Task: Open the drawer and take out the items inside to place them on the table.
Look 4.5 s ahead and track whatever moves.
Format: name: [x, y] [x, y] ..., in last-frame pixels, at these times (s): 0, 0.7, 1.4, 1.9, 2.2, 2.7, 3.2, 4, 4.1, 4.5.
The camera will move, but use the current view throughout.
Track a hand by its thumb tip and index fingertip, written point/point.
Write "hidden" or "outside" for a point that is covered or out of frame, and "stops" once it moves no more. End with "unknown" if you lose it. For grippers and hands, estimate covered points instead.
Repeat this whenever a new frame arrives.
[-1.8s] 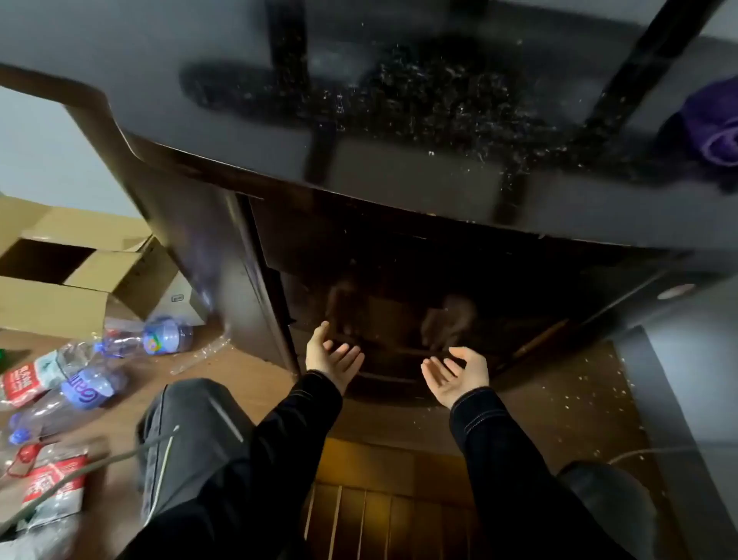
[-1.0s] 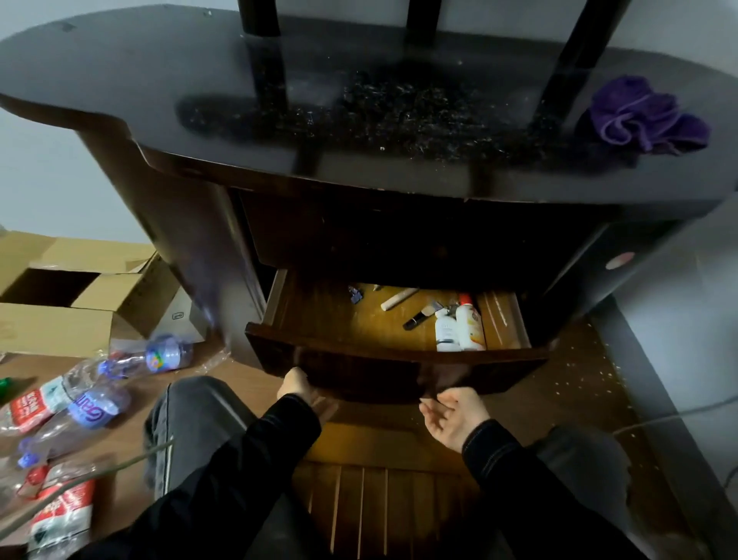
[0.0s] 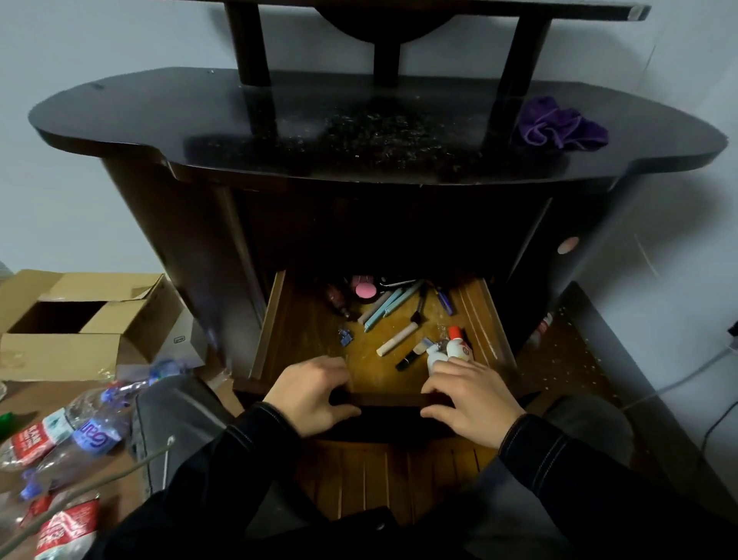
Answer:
wooden drawer: [381, 352] [380, 329] stops
white glue bottle with red cap: [459, 349] [470, 391] [459, 381] [447, 366] [448, 366] [460, 314] [395, 144] [329, 115] [318, 114] [319, 116]
small white rounded bottle: [437, 358] [437, 358] [437, 358] [447, 411] [423, 414] [382, 302] [293, 112] [287, 106] [288, 104] [281, 113]
left hand: [362, 407]/[352, 393] [399, 351]/[393, 365] [421, 387]/[412, 383] [454, 401]/[432, 383] [425, 391]/[417, 372] [379, 278]/[380, 266] [278, 99]/[268, 90] [296, 114]/[279, 106] [289, 103]/[279, 105] [267, 111]/[265, 113]
right hand: [416, 408]/[424, 393] [455, 360]/[463, 354] [448, 388]/[445, 351] [441, 363]/[443, 326] [443, 356]/[447, 321] [463, 283]/[458, 260] [400, 102]/[406, 85] [327, 124]/[327, 96] [324, 126]/[315, 93] [348, 135]/[350, 105]

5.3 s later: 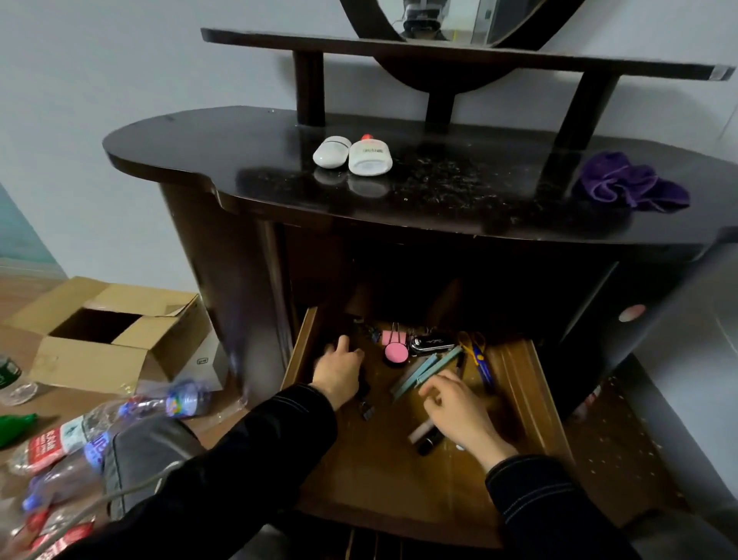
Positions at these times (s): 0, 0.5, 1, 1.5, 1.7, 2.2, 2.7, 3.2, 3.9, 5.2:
tall dark red bottle: [359, 384] [361, 344] [377, 366] [383, 369] [381, 369] [357, 258] [289, 99] [303, 102] [304, 118] [304, 118]
makeup tube with black cap: [430, 441] [430, 441] [433, 434] [413, 414] [425, 395] [473, 257] [442, 149] [404, 167] stops
beige cosmetic stick: [422, 431] [422, 431] [422, 431] [411, 404] [420, 406] [424, 433] hidden hidden hidden [381, 521]
left hand: [349, 373]/[360, 353] [362, 355]/[354, 337] [390, 361]/[368, 358] [395, 367]/[371, 362] [397, 367]/[375, 360] [377, 246]/[373, 229] [309, 85]/[294, 89] [316, 123]/[309, 99] [339, 202]/[342, 194] [387, 427]/[388, 433]
right hand: [424, 396]/[420, 392] [429, 393]/[422, 388] [447, 422]/[426, 405] [430, 412]/[426, 404] [434, 393]/[437, 391] [467, 274]/[467, 278] [449, 159]/[449, 176] [400, 171]/[404, 152] [440, 203]/[433, 207] [406, 514]/[412, 498]

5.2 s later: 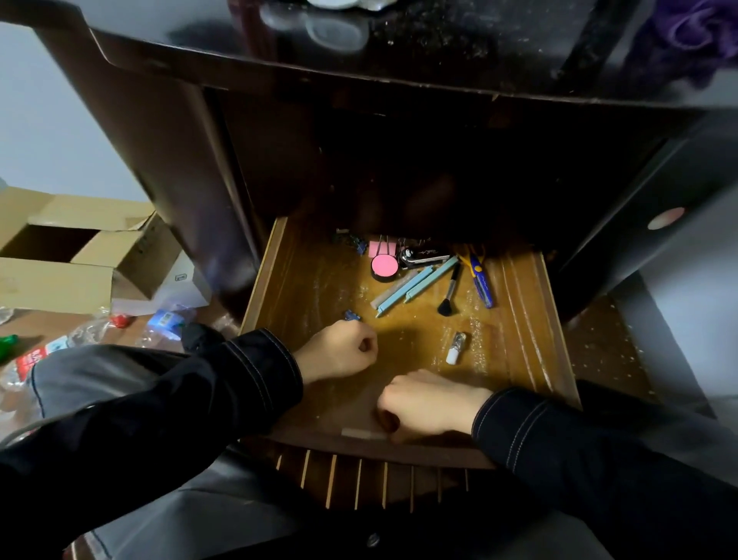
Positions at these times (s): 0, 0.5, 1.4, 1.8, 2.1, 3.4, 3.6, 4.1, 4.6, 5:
beige cosmetic stick: [367, 434] [406, 320] [362, 297] [358, 295] [373, 268] [407, 25] [408, 2] [395, 2] outside outside
beige cosmetic stick: [394, 288] [394, 288] [389, 303] [391, 295] [425, 282] outside outside outside outside outside
left hand: [372, 350]/[373, 355] [378, 306]/[376, 313] [367, 279]/[365, 293] [363, 276]/[361, 288] [382, 270]/[379, 278] outside outside outside outside [374, 209]/[381, 206]
right hand: [390, 433]/[397, 418] [403, 331]/[413, 334] [414, 297]/[395, 289] [411, 296]/[393, 285] [418, 287]/[414, 273] [401, 8]/outside outside [396, 4]/outside [455, 12]/[455, 32] [494, 226]/[484, 179]

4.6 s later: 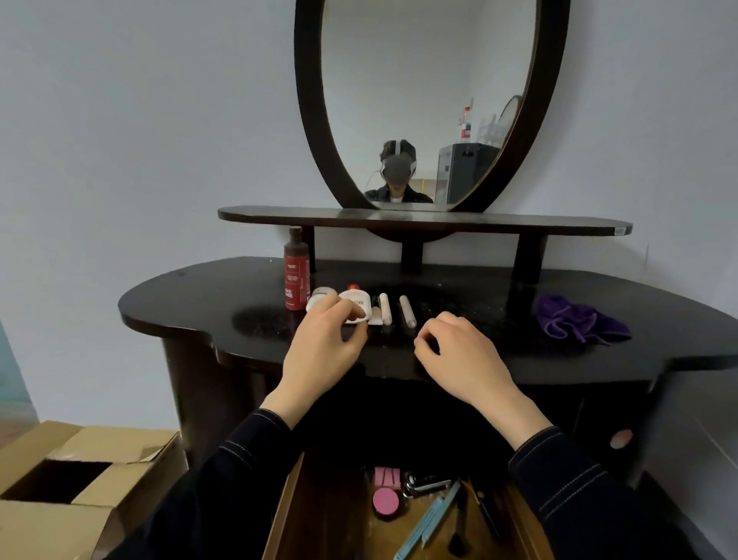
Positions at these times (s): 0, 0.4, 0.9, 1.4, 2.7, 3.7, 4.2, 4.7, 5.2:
beige cosmetic stick: [407, 311] [407, 311] [407, 311] [407, 311] [407, 311] [407, 311] [407, 311] [414, 303] [390, 308]
round black jar with pink lid: [386, 502] [386, 502] [386, 502] [386, 502] [390, 503] [406, 333] [395, 312] [337, 313] [342, 325]
black and silver stapler: [427, 484] [427, 484] [427, 484] [418, 486] [449, 532] [519, 311] [491, 301] [428, 299] [405, 302]
left hand: [361, 324]/[360, 320] [381, 455]/[385, 451] [376, 546]/[381, 536] [375, 535]/[379, 523] [392, 520]/[388, 482] [423, 343]/[419, 328] [409, 314]/[400, 310] [350, 317]/[342, 304] [351, 333]/[343, 304]
right hand: [418, 334]/[420, 339] [470, 463]/[455, 426] [459, 526]/[460, 505] [437, 487]/[425, 473] [451, 552]/[464, 548] [518, 313]/[520, 329] [488, 297]/[511, 302] [409, 309]/[428, 292] [401, 309]/[407, 293]

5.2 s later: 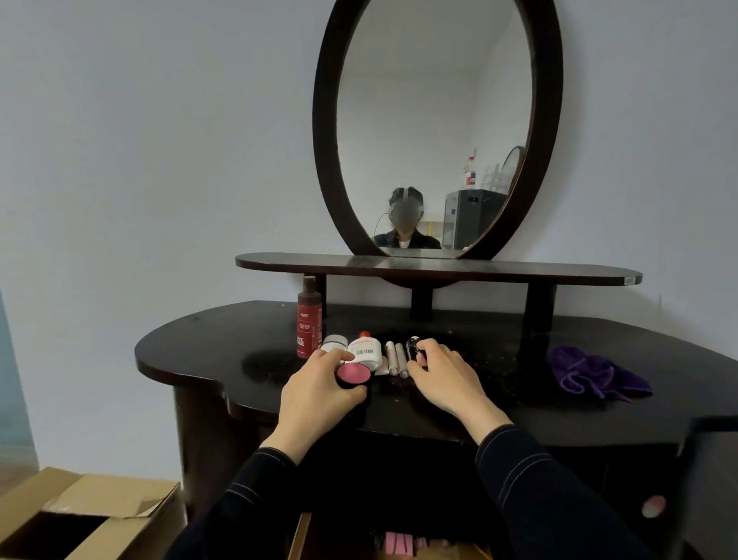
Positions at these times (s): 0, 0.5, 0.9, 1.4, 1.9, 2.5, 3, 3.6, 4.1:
left hand: [363, 385]/[355, 354] [358, 385]/[343, 350] [386, 494]/[390, 470] outside outside outside outside outside outside
right hand: [412, 359]/[418, 342] [419, 370]/[429, 344] [481, 477]/[471, 436] outside outside outside outside outside outside

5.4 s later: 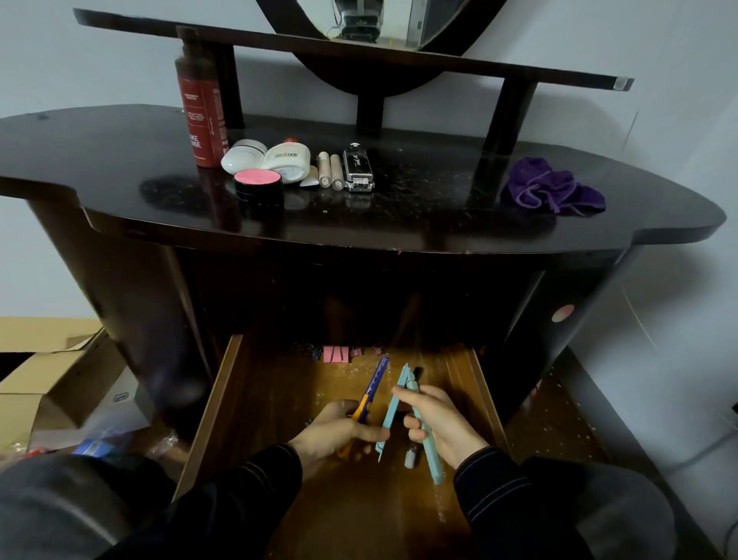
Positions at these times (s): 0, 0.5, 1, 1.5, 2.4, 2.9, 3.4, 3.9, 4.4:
blue and orange scissors: [368, 398] [357, 368] [353, 124] [339, 139] [339, 144] [319, 139] [368, 140] [415, 176] [411, 179]
light blue pen: [426, 430] [461, 356] [461, 226] [431, 204] [382, 173] [381, 154] stops
light blue pen: [393, 408] [432, 372] [434, 181] [390, 172] [372, 170] [372, 153] stops
left hand: [395, 439]/[374, 426] [372, 385]/[364, 392] [354, 153]/[335, 167] [345, 162]/[337, 169] [349, 153]/[342, 176] [329, 118]/[323, 145] [358, 150]/[344, 158] [369, 209]/[371, 207] [368, 213]/[367, 218]
right hand: [390, 390]/[394, 393] [428, 342]/[426, 352] [422, 165]/[424, 174] [413, 175]/[430, 142] [392, 165]/[378, 175] [355, 147]/[350, 180] [394, 143]/[389, 162] [440, 157]/[439, 181] [431, 175]/[439, 171]

